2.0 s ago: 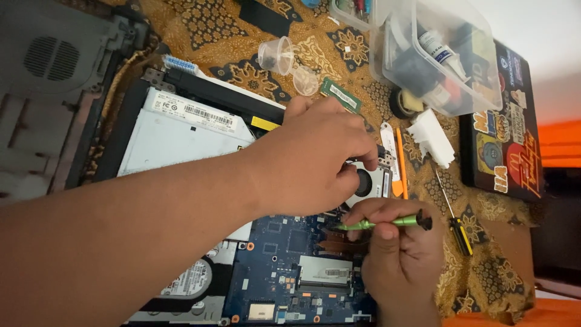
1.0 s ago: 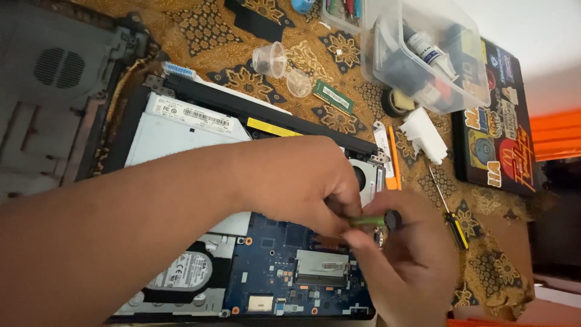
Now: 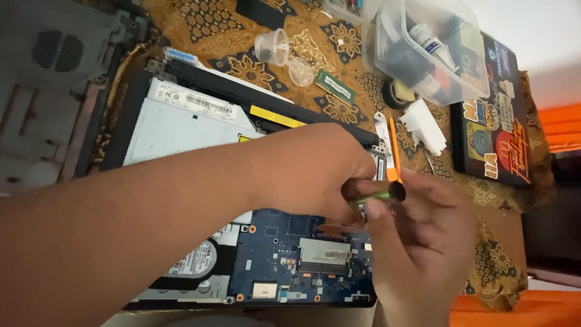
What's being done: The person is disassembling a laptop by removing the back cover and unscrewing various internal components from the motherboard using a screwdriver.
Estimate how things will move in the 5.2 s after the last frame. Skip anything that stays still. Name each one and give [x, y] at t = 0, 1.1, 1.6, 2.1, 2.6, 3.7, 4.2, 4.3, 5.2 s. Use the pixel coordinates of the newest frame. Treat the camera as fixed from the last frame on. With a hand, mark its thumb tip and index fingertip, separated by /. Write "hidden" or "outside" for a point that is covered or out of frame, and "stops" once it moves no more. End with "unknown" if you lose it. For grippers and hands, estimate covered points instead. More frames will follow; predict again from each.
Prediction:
green precision screwdriver with black cap: [374, 196] [373, 202] [377, 202] [407, 215] [410, 215] [400, 222] stops
left hand: [349, 218]/[331, 207] [357, 226]/[346, 207] [345, 208]/[327, 204] [362, 198]/[358, 208] [332, 211]/[306, 223] [336, 212]/[314, 221] [375, 221]/[348, 223] [381, 218]/[344, 218] [388, 235]/[362, 215]
right hand: [370, 203]/[404, 177] [376, 205]/[390, 187] [377, 199]/[361, 200] [415, 205]/[406, 208] [421, 208]/[409, 209] [404, 223]/[389, 217] [391, 214]/[405, 204] [392, 211]/[399, 208] [404, 216]/[397, 209]

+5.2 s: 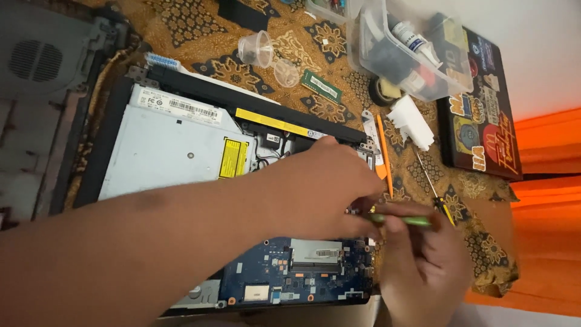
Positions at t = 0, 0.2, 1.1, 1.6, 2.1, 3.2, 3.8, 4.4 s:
green precision screwdriver with black cap: [390, 219] [414, 241] [390, 245] [392, 249] [392, 239] [391, 243] [417, 254] [380, 251]
left hand: [377, 235]/[351, 216] [343, 223]/[349, 213] [333, 237]/[354, 202] [369, 256]/[332, 242] [368, 248]/[358, 244] [376, 255]/[349, 240] [386, 258]/[373, 246] [377, 257]/[356, 231]
right hand: [392, 217]/[385, 209] [422, 241]/[408, 236] [390, 242]/[380, 240] [382, 246]/[369, 241] [391, 240]/[417, 231] [391, 240]/[389, 227] [418, 248]/[412, 245] [364, 241]/[352, 246]

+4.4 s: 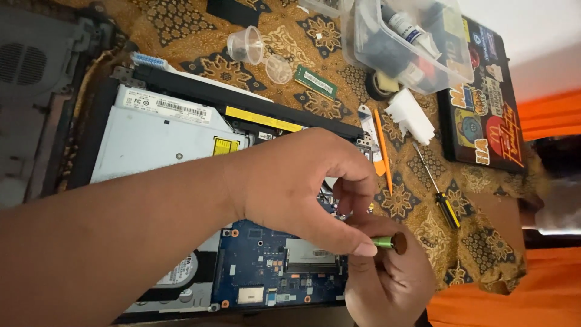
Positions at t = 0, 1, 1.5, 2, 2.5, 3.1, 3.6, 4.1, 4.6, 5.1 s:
green precision screwdriver with black cap: [374, 242] [354, 228] [349, 237] [351, 233] [351, 230] [357, 232] [382, 226] [357, 226] [359, 231] [437, 242]
left hand: [367, 247]/[347, 221] [328, 236]/[339, 238] [332, 251]/[316, 237] [326, 249]/[309, 231] [334, 260]/[312, 227] [331, 240]/[305, 225] [334, 227]/[315, 207] [315, 241]/[305, 211] [316, 232]/[303, 217] [320, 228]/[305, 218]
right hand: [358, 232]/[347, 238] [349, 236]/[369, 206] [349, 237]/[342, 229] [358, 232]/[343, 221] [367, 229]/[356, 219] [355, 238]/[352, 205] [370, 226]/[359, 220] [362, 230]/[346, 222] [365, 232]/[346, 221] [466, 254]/[418, 231]

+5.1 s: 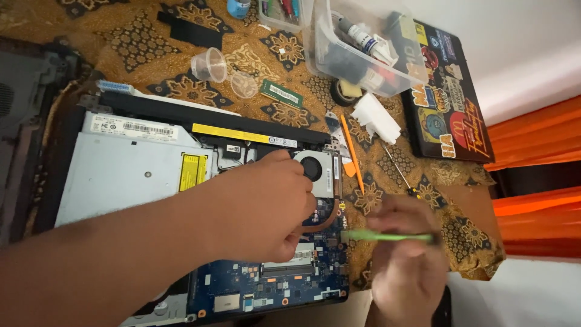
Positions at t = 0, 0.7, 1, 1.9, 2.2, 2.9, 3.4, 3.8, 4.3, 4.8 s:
green precision screwdriver with black cap: [389, 236] [363, 212] [356, 211] [352, 210] [353, 208] [350, 211] [344, 205] [351, 210] [347, 211] [352, 214]
right hand: [413, 245]/[373, 228] [355, 210]/[355, 210] [341, 211]/[352, 193] [356, 211]/[347, 206] [344, 206]/[377, 201] [347, 217]/[344, 206] [336, 222]/[378, 192] [354, 208]/[379, 197] [344, 217]/[373, 203] [337, 215]/[360, 186]

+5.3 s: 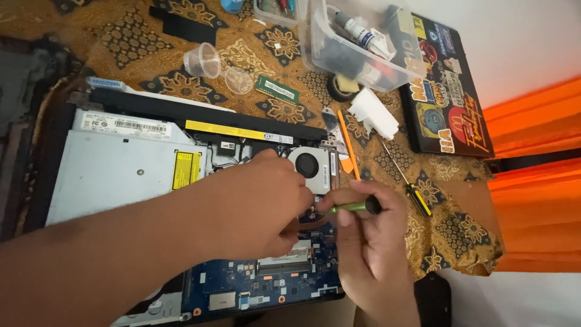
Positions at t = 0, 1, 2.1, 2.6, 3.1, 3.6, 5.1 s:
green precision screwdriver with black cap: [349, 207] [354, 209] [310, 202] [305, 201] [307, 204] [308, 196] [301, 136]
left hand: [292, 240]/[283, 217] [297, 190]/[299, 207] [281, 197]/[298, 199] [285, 216]/[260, 214] [284, 212]/[262, 219] [297, 215]/[273, 214] [300, 163]/[261, 165]
right hand: [343, 215]/[354, 189] [349, 209]/[377, 181] [305, 206]/[327, 168] [309, 211]/[329, 178] [315, 214]/[334, 181] [303, 204]/[329, 167] [275, 243]/[274, 220]

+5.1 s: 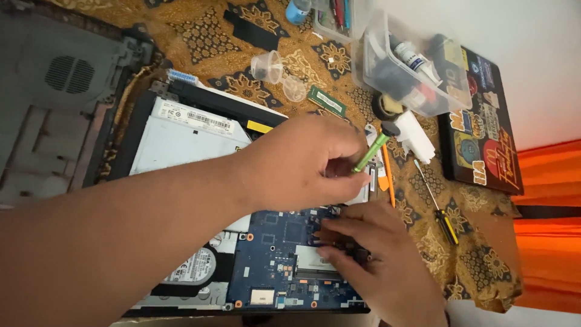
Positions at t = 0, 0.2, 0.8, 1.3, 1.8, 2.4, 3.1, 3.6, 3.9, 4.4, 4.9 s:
green precision screwdriver with black cap: [370, 153] [370, 161] [371, 164] [373, 168] [378, 173] [428, 251] [397, 247] [399, 241] [396, 245] [397, 253] [396, 247]
left hand: [364, 177]/[327, 174] [366, 184]/[330, 181] [366, 189]/[334, 185] [368, 191]/[338, 191] [371, 196]/[345, 194] [335, 250]/[321, 230] [328, 243]/[315, 232] [331, 243]/[316, 231] [330, 237]/[313, 232] [382, 260]/[371, 256] [369, 252]/[351, 245]
right hand: [321, 250]/[319, 227] [322, 247]/[320, 225] [324, 244]/[323, 227] [324, 244]/[324, 227] [330, 249]/[326, 239] [434, 254]/[428, 246] [400, 246]/[392, 243] [384, 243]/[463, 244] [395, 241]/[432, 244] [400, 248]/[442, 237] [413, 251]/[387, 240]

